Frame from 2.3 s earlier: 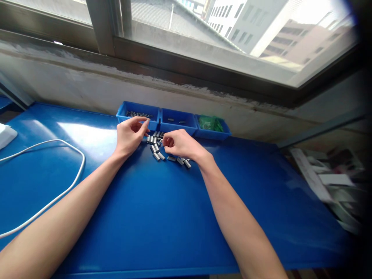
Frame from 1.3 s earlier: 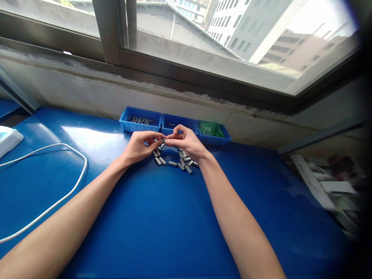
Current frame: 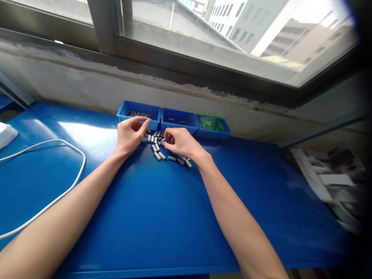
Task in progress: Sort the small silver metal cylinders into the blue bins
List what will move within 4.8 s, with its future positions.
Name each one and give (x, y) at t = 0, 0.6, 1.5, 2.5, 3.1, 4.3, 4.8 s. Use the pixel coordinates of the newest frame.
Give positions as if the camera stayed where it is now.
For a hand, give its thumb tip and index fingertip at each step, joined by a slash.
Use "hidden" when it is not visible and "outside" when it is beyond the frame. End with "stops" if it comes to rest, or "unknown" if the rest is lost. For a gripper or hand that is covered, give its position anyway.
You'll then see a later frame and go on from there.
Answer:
small silver metal cylinder: (163, 140) (161, 133) (149, 117) hidden hidden hidden hidden
left hand: (152, 120)/(151, 122) (159, 128)/(157, 126) (152, 119)/(148, 119) (156, 126)/(156, 122) (163, 134)/(162, 127) (148, 120)/(148, 117) (152, 124)/(154, 121)
right hand: (165, 143)/(164, 142) (162, 134)/(164, 132) (162, 131)/(164, 132) (166, 142)/(161, 138) (165, 126)/(170, 123) (164, 139)/(160, 139) (166, 139)/(164, 140)

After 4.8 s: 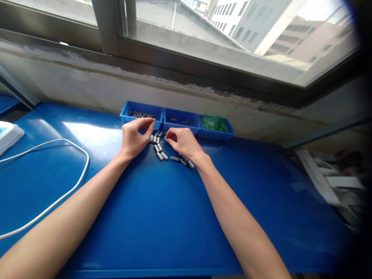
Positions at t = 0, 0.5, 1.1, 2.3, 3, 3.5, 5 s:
small silver metal cylinder: hidden hidden hidden hidden (166, 139) (165, 131) hidden
left hand: (155, 124)/(156, 122) (160, 129)/(161, 125) (165, 135)/(167, 131) (149, 117)/(146, 118) (155, 124)/(155, 125) (161, 129)/(160, 128) (147, 117)/(146, 114)
right hand: (168, 140)/(166, 140) (164, 132)/(164, 130) (165, 133)/(170, 129) (163, 141)/(159, 140) (169, 141)/(164, 140) (165, 133)/(168, 128) (168, 138)/(164, 137)

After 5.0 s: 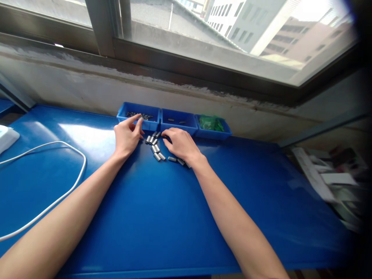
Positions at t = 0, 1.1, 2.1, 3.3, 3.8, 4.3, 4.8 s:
small silver metal cylinder: hidden (162, 133) (144, 117) hidden hidden hidden hidden
small silver metal cylinder: hidden hidden hidden (158, 137) (161, 131) (160, 133) (141, 116)
left hand: (144, 118)/(143, 115) (160, 136)/(165, 128) (146, 119)/(142, 117) (154, 125)/(152, 126) (160, 134)/(159, 129) (160, 136)/(161, 132) (143, 119)/(142, 116)
right hand: (165, 139)/(161, 137) (163, 134)/(171, 131) (170, 136)/(167, 135) (161, 139)/(159, 139) (162, 130)/(166, 126) (159, 132)/(163, 129) (169, 134)/(165, 134)

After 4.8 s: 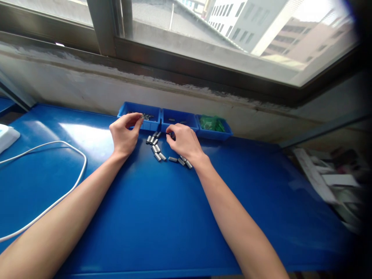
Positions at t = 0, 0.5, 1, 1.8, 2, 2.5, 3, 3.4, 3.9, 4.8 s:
left hand: (144, 119)/(143, 116) (149, 123)/(150, 120) (160, 133)/(161, 128) (164, 136)/(163, 135) (161, 134)/(161, 133) (142, 117)/(141, 118) (156, 127)/(155, 128) (159, 131)/(160, 129) (162, 137)/(163, 134) (145, 120)/(146, 118)
right hand: (170, 134)/(166, 134) (168, 140)/(164, 140) (168, 134)/(172, 129) (164, 136)/(167, 131) (164, 134)/(166, 129) (173, 140)/(166, 139) (173, 140)/(166, 139) (167, 133)/(168, 128) (164, 136)/(168, 128) (176, 146)/(174, 143)

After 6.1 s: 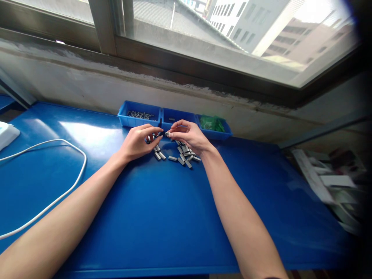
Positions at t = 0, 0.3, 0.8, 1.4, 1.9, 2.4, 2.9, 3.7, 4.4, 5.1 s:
small silver metal cylinder: (167, 134) (167, 134) (160, 128) hidden hidden hidden hidden hidden hidden hidden
small silver metal cylinder: hidden hidden hidden (174, 140) (166, 136) (164, 135) (163, 134) (164, 122) hidden hidden
left hand: (161, 137)/(164, 132) (162, 139)/(164, 132) (159, 130)/(159, 128) (146, 119)/(146, 118) (155, 129)/(157, 126) (162, 139)/(165, 129) (163, 137)/(164, 131) (164, 123)/(165, 123) (162, 139)/(167, 140) (160, 139)/(165, 141)
right hand: (168, 136)/(173, 129) (168, 136)/(172, 129) (168, 130)/(170, 127) (177, 141)/(172, 140) (167, 139)/(169, 138) (164, 137)/(174, 133) (170, 135)/(172, 134) (181, 140)/(179, 138) (176, 143)/(170, 140) (173, 142)/(170, 140)

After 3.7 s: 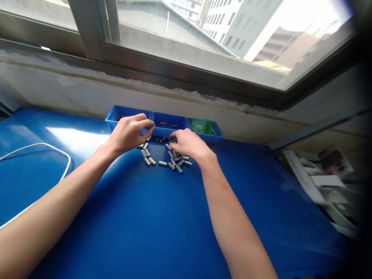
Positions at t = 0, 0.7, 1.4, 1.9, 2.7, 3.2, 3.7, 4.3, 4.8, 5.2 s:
left hand: (153, 127)/(154, 127) (152, 143)/(158, 144) (150, 143)/(156, 145) (150, 144)/(157, 145) (158, 145)/(160, 143) (156, 143)/(162, 140) (162, 144)/(167, 139) (139, 116)/(141, 114) (158, 147)/(162, 145) (155, 144)/(164, 141)
right hand: (172, 144)/(171, 141) (166, 146)/(161, 143) (164, 146)/(161, 144) (162, 145)/(161, 144) (168, 143)/(162, 146) (168, 144)/(163, 145) stops

